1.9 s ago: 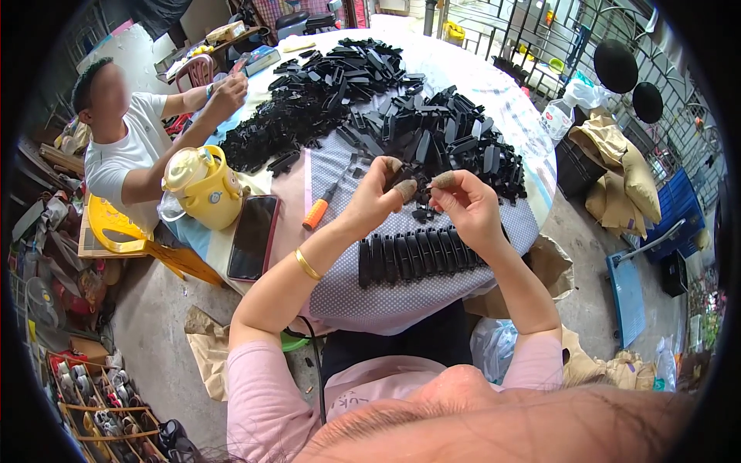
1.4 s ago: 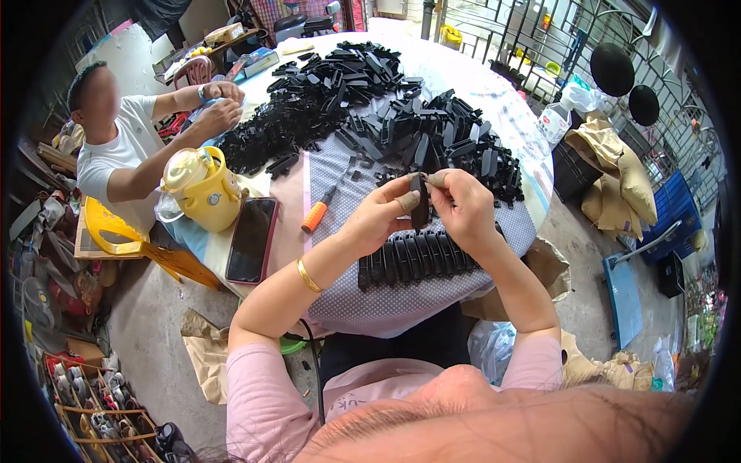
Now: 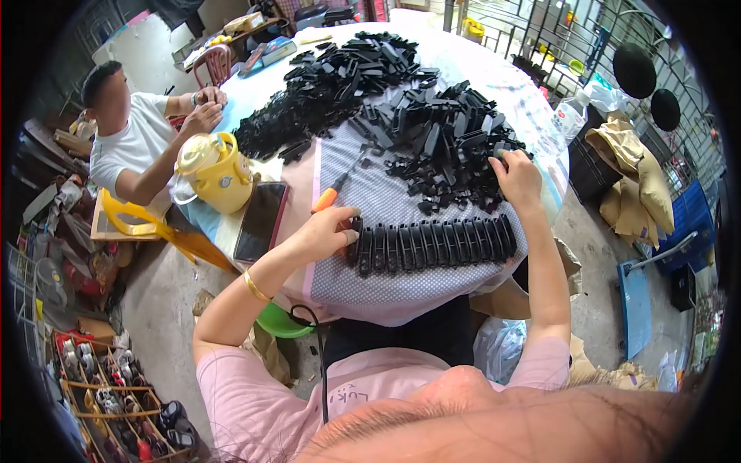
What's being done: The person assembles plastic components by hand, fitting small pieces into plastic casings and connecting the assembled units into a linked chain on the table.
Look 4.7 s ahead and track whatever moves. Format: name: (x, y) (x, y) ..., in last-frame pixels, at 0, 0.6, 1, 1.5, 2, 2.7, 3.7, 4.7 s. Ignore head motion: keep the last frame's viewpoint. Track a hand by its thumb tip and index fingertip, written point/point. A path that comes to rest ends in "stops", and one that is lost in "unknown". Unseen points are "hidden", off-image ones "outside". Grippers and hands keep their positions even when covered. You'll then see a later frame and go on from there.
black plastic casing: (353, 242) (319, 279) stops
black plastic casing: hidden hidden (431, 208) (455, 205) (424, 199) (423, 199) (431, 212) (470, 221)
left hand: (350, 240)/(356, 224) (407, 198)/(407, 181) (433, 216)/(435, 200) (459, 214)/(463, 195) (429, 185)/(431, 188) (418, 188)/(433, 184) (431, 203)/(443, 192) (371, 218)/(384, 210)
right hand: (491, 161)/(500, 156) (499, 174)/(506, 155) (512, 183)/(517, 171) (475, 207)/(463, 202) (517, 255)/(522, 251) (488, 209)/(487, 200) (440, 216)/(443, 206) (470, 212)/(472, 203)

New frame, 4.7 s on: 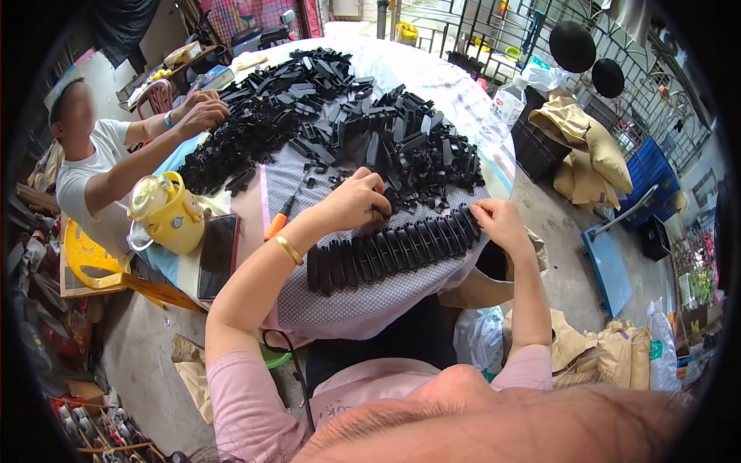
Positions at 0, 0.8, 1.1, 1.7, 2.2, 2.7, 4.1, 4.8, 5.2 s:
black plastic casing: (380, 211) (379, 191) (368, 183) (363, 189) (370, 189) (380, 202) (375, 208) (305, 281) (310, 285)
left hand: (372, 218)/(385, 209) (380, 192)/(385, 184) (368, 178)/(376, 174) (361, 178)/(373, 175) (372, 179)/(385, 178) (380, 189)/(391, 179) (385, 191)/(394, 180) (307, 274)/(309, 255) (313, 242)/(310, 229)
right hand: (471, 213)/(473, 204) (434, 181)/(427, 173) (431, 185)/(428, 178) (491, 187)/(496, 186) (395, 182)/(394, 174) (398, 186)/(401, 179) (400, 210)/(394, 196) (414, 217)/(410, 206) (404, 208)/(404, 199)

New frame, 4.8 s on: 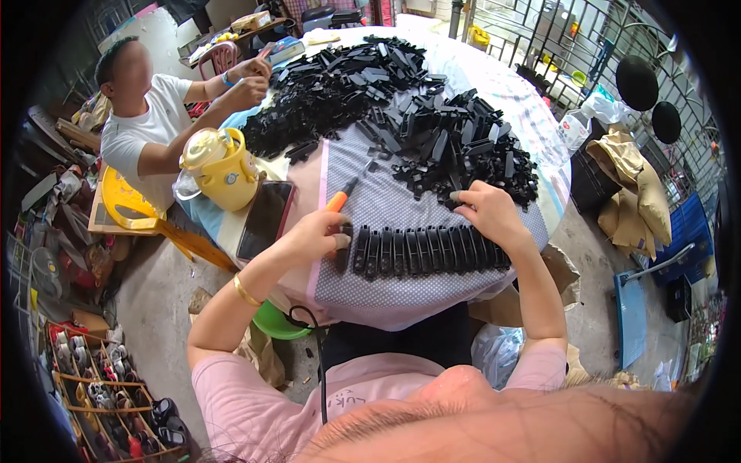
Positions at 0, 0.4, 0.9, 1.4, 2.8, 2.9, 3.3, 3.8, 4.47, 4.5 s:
black plastic casing: hidden hidden hidden (429, 157) (435, 200) (434, 199) (373, 200) (337, 250) hidden hidden
left hand: (344, 243)/(350, 225) (356, 213)/(356, 200) (387, 142)/(394, 134) (423, 162)/(426, 151) (437, 188)/(449, 179) (436, 188)/(448, 179) (378, 201)/(381, 185) (338, 240)/(339, 222) (334, 257)/(376, 274) (319, 279)/(362, 292)
right hand: (459, 210)/(458, 199) (452, 200)/(453, 191) (475, 240)/(475, 235) (479, 217)/(476, 210) (446, 203)/(447, 190) (446, 204)/(446, 190) (480, 190)/(478, 161) (637, 241)/(634, 107) (610, 280)/(553, 107) (609, 285)/(549, 109)

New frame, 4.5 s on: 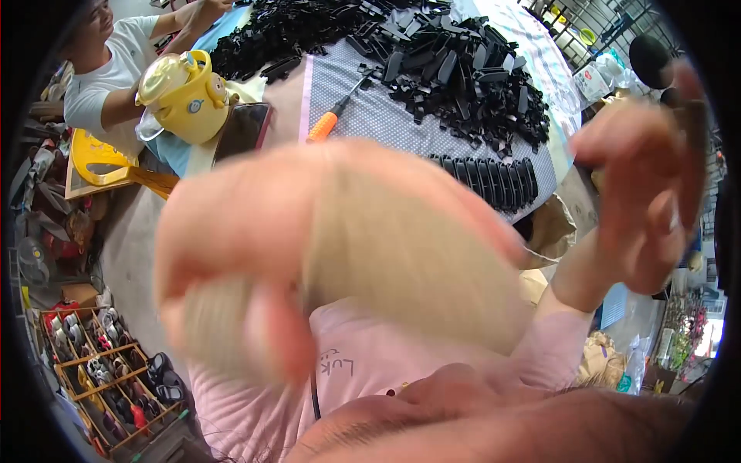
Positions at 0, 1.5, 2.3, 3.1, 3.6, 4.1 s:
orange-handled screwdriver: hidden (305, 85) (314, 103) stops
black plastic casing: hidden hidden (413, 73) (442, 100) (453, 117) (458, 117)
left hand: (293, 264)/(375, 274) (317, 95)/(318, 79) (397, 82)/(407, 62) (444, 90)/(449, 89) (437, 97)/(459, 99) (441, 103)/(455, 96)
right hand: (674, 290)/(639, 52) (372, 88)/(368, 74) (451, 97)/(447, 87) (472, 127)/(471, 119) (461, 112)/(467, 110) (461, 121)/(467, 115)

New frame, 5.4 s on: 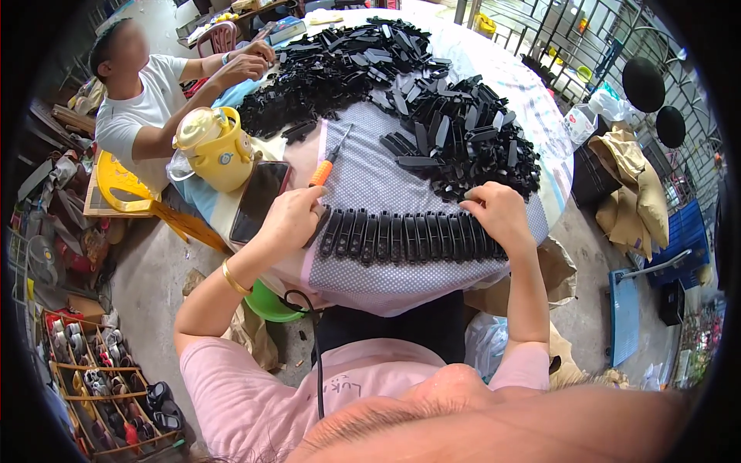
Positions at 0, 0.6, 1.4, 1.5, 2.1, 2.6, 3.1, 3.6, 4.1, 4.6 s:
black plastic casing: hidden (398, 147) (428, 181) (433, 192) (422, 199) (413, 201) (316, 189) (304, 228) hidden hidden
black plastic casing: (417, 162) (417, 162) (417, 162) (417, 162) (417, 162) (417, 162) (417, 162) (414, 163) (411, 170) (395, 160)
left hand: (318, 208)/(321, 193) (384, 163)/(394, 151) (418, 188)/(425, 174) (433, 201)/(434, 180) (429, 188)/(441, 180) (430, 197)/(442, 185) (326, 182)/(334, 167) (312, 208)/(316, 195) (403, 186)/(415, 147) (403, 157)/(410, 149)
right hand: (467, 203)/(472, 196) (463, 200)/(464, 190) (450, 220)/(452, 215) (448, 211)/(452, 205) (448, 197)/(454, 194) (435, 208)/(440, 198) (455, 190)/(458, 174) (427, 169)/(421, 155) (410, 164)/(411, 132) (419, 171)/(419, 169)

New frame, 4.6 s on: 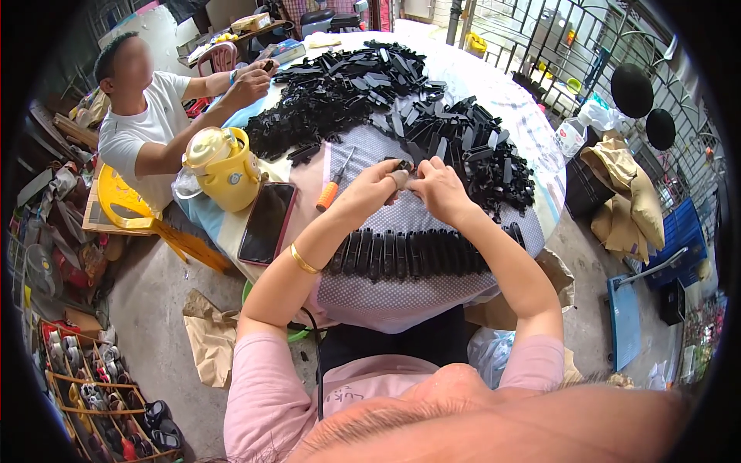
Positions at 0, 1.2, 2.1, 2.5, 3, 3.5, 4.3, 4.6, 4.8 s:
black plastic casing: (396, 182) (408, 197) (305, 223) (303, 241) (306, 239) stops
black plastic casing: (397, 164) (397, 164) (397, 164) (395, 163) (390, 192) (396, 191) (409, 202) stops
left hand: (402, 178)/(409, 171) (407, 180)/(417, 172) (307, 209)/(315, 203) (307, 223)/(311, 213) (382, 179)/(382, 171) (393, 177)/(404, 178) (405, 193)/(416, 191) stops
right hand: (417, 192)/(416, 190) (422, 192)/(424, 184) (440, 195)/(438, 182) (405, 168)/(398, 158) (405, 193)/(388, 157) (431, 211)/(433, 202) (425, 185)/(425, 176) (423, 196)/(425, 186) (416, 200)/(421, 192)

